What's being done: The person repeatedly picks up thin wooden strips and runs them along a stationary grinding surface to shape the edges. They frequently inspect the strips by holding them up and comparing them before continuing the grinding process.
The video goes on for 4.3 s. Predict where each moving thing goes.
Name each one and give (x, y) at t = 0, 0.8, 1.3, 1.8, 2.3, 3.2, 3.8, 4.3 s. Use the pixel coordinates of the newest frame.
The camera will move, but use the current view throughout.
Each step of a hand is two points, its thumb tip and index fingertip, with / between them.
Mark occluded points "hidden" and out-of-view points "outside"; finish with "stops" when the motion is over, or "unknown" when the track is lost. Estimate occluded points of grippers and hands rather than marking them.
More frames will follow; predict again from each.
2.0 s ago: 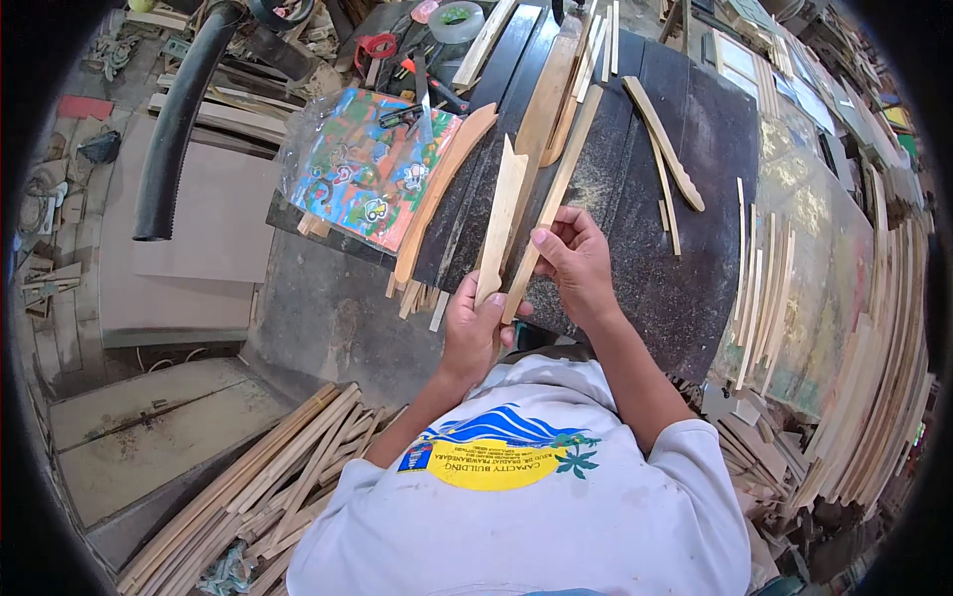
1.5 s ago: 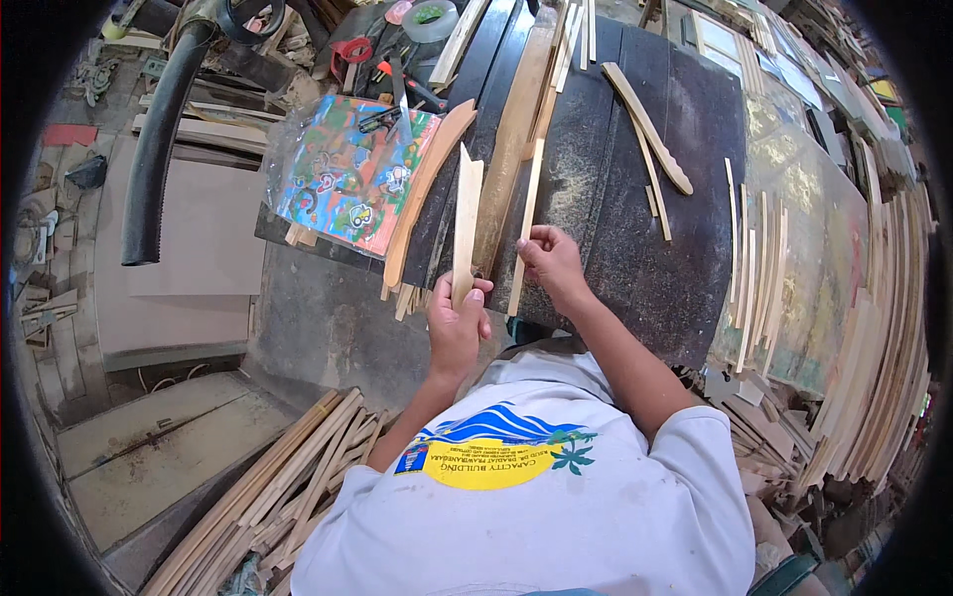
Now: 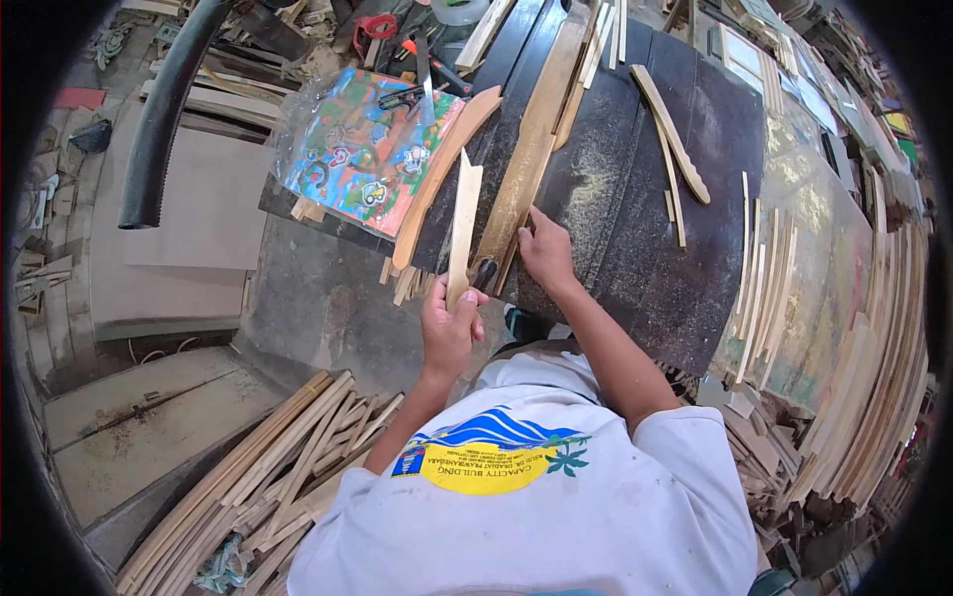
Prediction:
notched wooden push stick: (463, 231) (463, 226) (449, 228) (411, 253) (426, 246) (500, 270) (511, 255) (515, 242)
thin wooden strip: (526, 221) (513, 234) (460, 214) (424, 227) (537, 218) (548, 167) (543, 169) (550, 153)
left hand: (470, 291)/(471, 281) (479, 286)/(467, 271) (444, 315)/(457, 275) (419, 323)/(431, 283) (434, 312)/(434, 301) (473, 340)/(476, 294) (491, 332)/(491, 284) (496, 313)/(494, 265)
right hand: (522, 228)/(525, 204) (503, 240)/(511, 242) (454, 279)/(459, 236) (430, 284)/(432, 241) (532, 233)/(535, 217) (549, 169)/(550, 168) (542, 181)/(544, 182) (545, 169)/(547, 170)

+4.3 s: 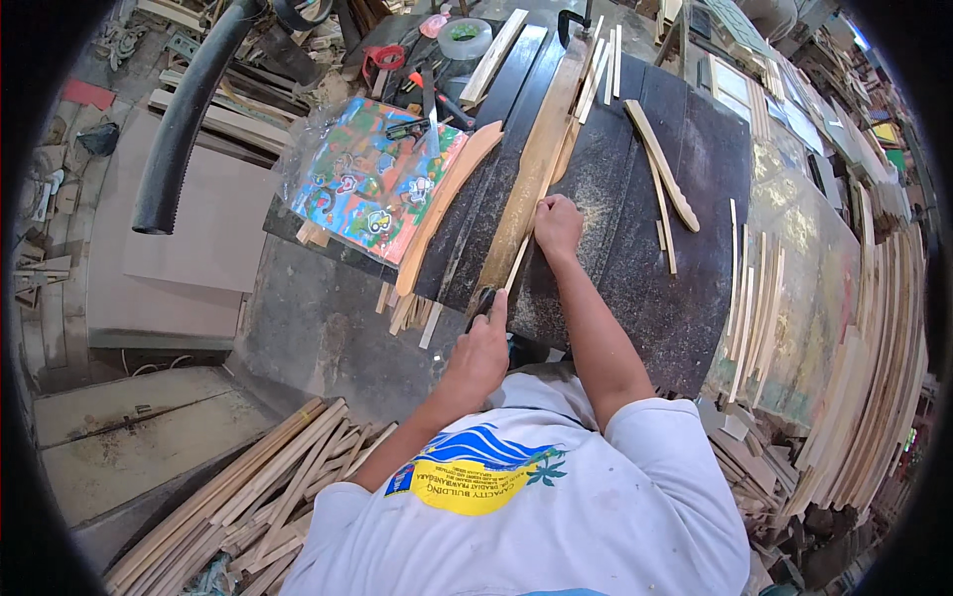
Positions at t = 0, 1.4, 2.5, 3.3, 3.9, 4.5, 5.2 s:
notched wooden push stick: (514, 271) (520, 247) (541, 196) (550, 170) (556, 149) (591, 54) (620, 225)
wooden push stick with wavy handle: (663, 164) (591, 207) (596, 180) (612, 131) (613, 104) (641, 96) (691, 194)
thin wooden strip: (546, 186) (553, 160) (572, 126) (582, 103) (585, 85) (614, 36) hidden
left hand: (495, 339)/(493, 293) (502, 311)/(501, 269) (522, 256)/(519, 215) (535, 223)/(529, 189) (543, 190)/(538, 159) (580, 91)/(574, 57) (584, 262)/(592, 225)
right hand: (542, 201)/(543, 203) (614, 254)/(613, 235) (612, 227)/(612, 211) (630, 160)/(628, 151) (625, 131)/(624, 126) (647, 128)/(648, 120) (748, 317)/(752, 316)

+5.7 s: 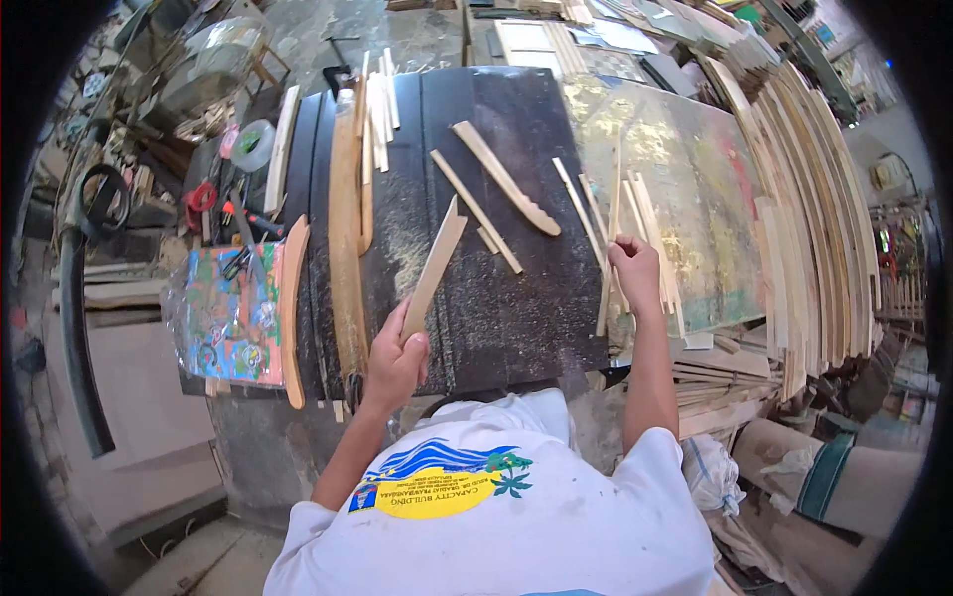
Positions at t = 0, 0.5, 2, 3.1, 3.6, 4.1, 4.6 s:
notched wooden push stick: (433, 271) (383, 289) (333, 334) (338, 340) (343, 339) (348, 341) (354, 336)
thin wooden strip with a knot: (612, 231) (439, 256) (361, 301) (369, 316) (372, 308) (379, 310) (384, 304)
left hand: (422, 335)/(419, 301) (406, 353)/(404, 335) (369, 402)/(365, 382) (372, 416)/(372, 389) (384, 416)/(378, 391) (385, 418)/(382, 392) (390, 411)/(384, 390)
right hand: (610, 247)/(610, 244) (438, 272)/(428, 260) (347, 332)/(356, 291) (355, 344)/(363, 300) (371, 336)/(371, 302) (380, 334)/(378, 304) (383, 331)/(382, 302)

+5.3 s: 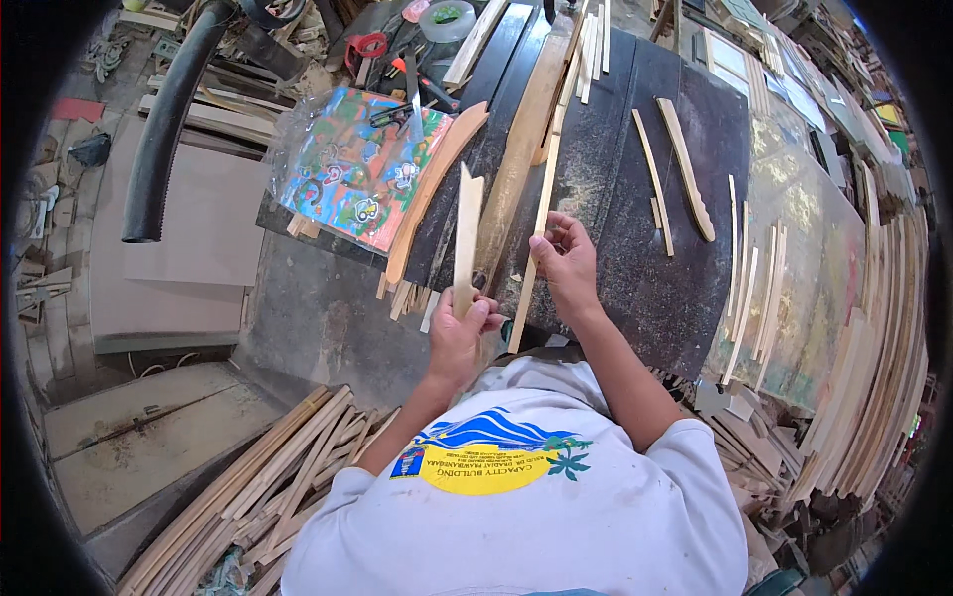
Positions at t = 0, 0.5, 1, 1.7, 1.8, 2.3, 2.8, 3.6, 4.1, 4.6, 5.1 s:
notched wooden push stick: (466, 238) (443, 255) (470, 265) (484, 306) (486, 298) (495, 274) (497, 264) (507, 232) (519, 199) (528, 170) (536, 148)
wooden push stick with wavy handle: (686, 170) (686, 170) (686, 170) (686, 170) (686, 170) (686, 170) (681, 157) (583, 163) (587, 156) (590, 150) (604, 126)
thin wooden strip with a knot: (541, 223) (514, 229) (523, 214) (528, 192) (528, 189) (535, 167) (539, 156) (550, 132) (558, 107) (565, 92) (570, 68)
left hand: (482, 302)/(478, 294) (464, 311)/(458, 305) (457, 330)/(460, 311) (471, 375)/(467, 327) (471, 371)/(467, 323) (480, 339)/(476, 292) (482, 331)/(477, 289) (492, 296)/(488, 254) (501, 262)/(498, 218) (516, 223)/(509, 187) (523, 195)/(518, 164)
right hand: (532, 239)/(544, 219) (511, 241)/(518, 226) (520, 220)/(525, 210) (527, 192)/(532, 189) (527, 196)/(530, 197) (532, 180)/(534, 181) (683, 195)/(691, 191) (599, 216)/(599, 197) (602, 208)/(602, 191) (604, 200)/(604, 189) (619, 168)/(617, 154)

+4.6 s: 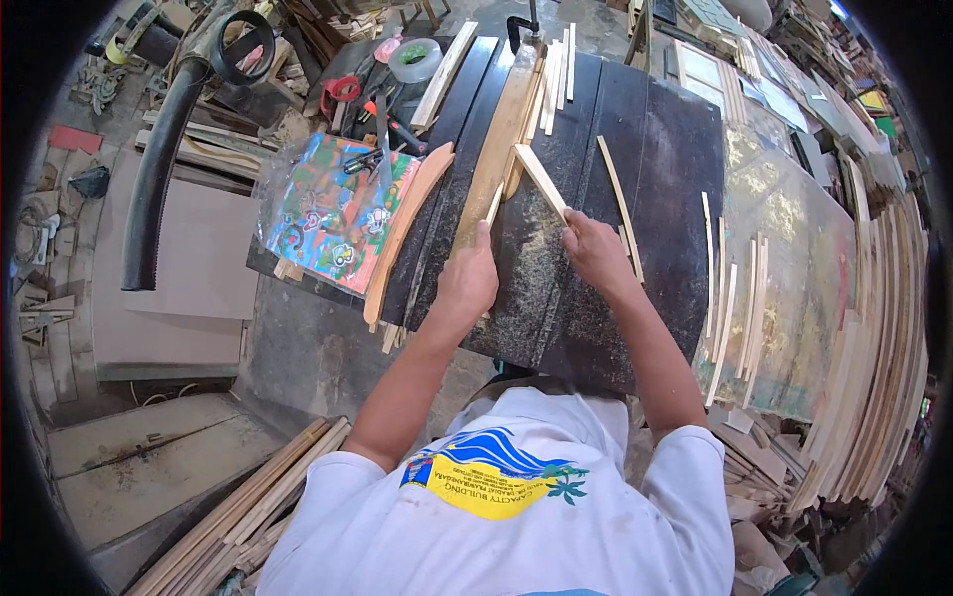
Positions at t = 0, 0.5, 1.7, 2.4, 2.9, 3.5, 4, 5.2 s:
notched wooden push stick: (493, 209) (499, 185) (517, 113) (508, 51) (462, 26) (472, 2) (400, 27) (271, 370)
wooden push stick with wavy handle: (545, 186) (560, 161) (564, 85) (563, 65) (563, 65) (559, 63) (661, 171) (653, 179)
thin wooden strip with a knot: (526, 127) (529, 101) (543, 53) (538, 31) (538, 31) (516, 41) (506, 45) (298, 363)
steel try square ruler: (383, 143) (383, 143) (383, 143) (383, 143) (383, 143) (383, 143) hidden (401, 128)
left hand: (483, 261)/(475, 226) (488, 234)/(483, 202) (501, 151)/(498, 124) (493, 85)/(486, 57) (470, 63)/(458, 59) (477, 31)/(464, 30) (429, 70)/(423, 70) (306, 408)/(312, 396)
right hand: (568, 233)/(570, 221) (584, 198)/(583, 183) (577, 113)/(580, 114) (573, 89)/(570, 90) (572, 89)/(571, 87) (573, 90)/(571, 88) (672, 208)/(680, 202) (410, 150)/(417, 146)

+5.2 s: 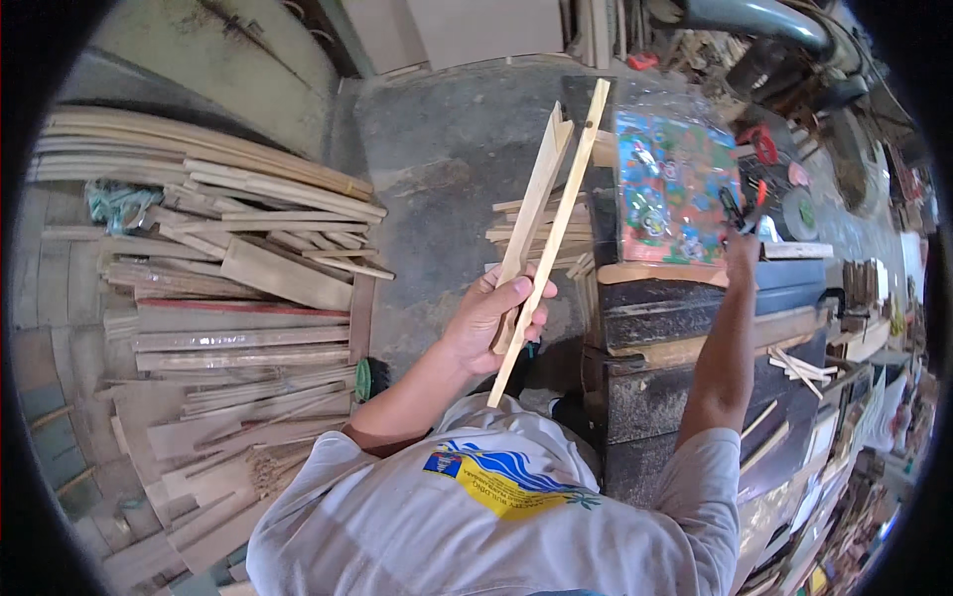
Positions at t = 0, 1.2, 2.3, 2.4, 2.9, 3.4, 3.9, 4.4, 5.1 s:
notched wooden push stick: (533, 209) (499, 220) (389, 262) (391, 259) (406, 223) (543, 245) (696, 337) (724, 413) (727, 446)
thin wooden strip with a knot: (554, 238) (512, 242) (381, 271) (381, 268) (417, 249) (575, 281) (731, 496) (662, 584) outside
steel try square ruler: (740, 213) (597, 313) (520, 317) (521, 314) (610, 212) (679, 225) stops
left hand: (518, 282)/(528, 276) (481, 277)/(509, 272) (393, 316)/(418, 304) (394, 315)/(417, 303) (429, 296)/(434, 288) (525, 318)/(524, 310) (646, 377)/(641, 370) (680, 439)/(673, 427) (684, 467)/(682, 456)
right hand: (720, 223)/(722, 226) (682, 335)/(703, 337) (602, 300)/(642, 295) (603, 300)/(643, 294) (665, 265)/(670, 280) (641, 287)/(643, 278) (715, 480)/(715, 474) (657, 569)/(659, 572) (686, 529)/(686, 527)

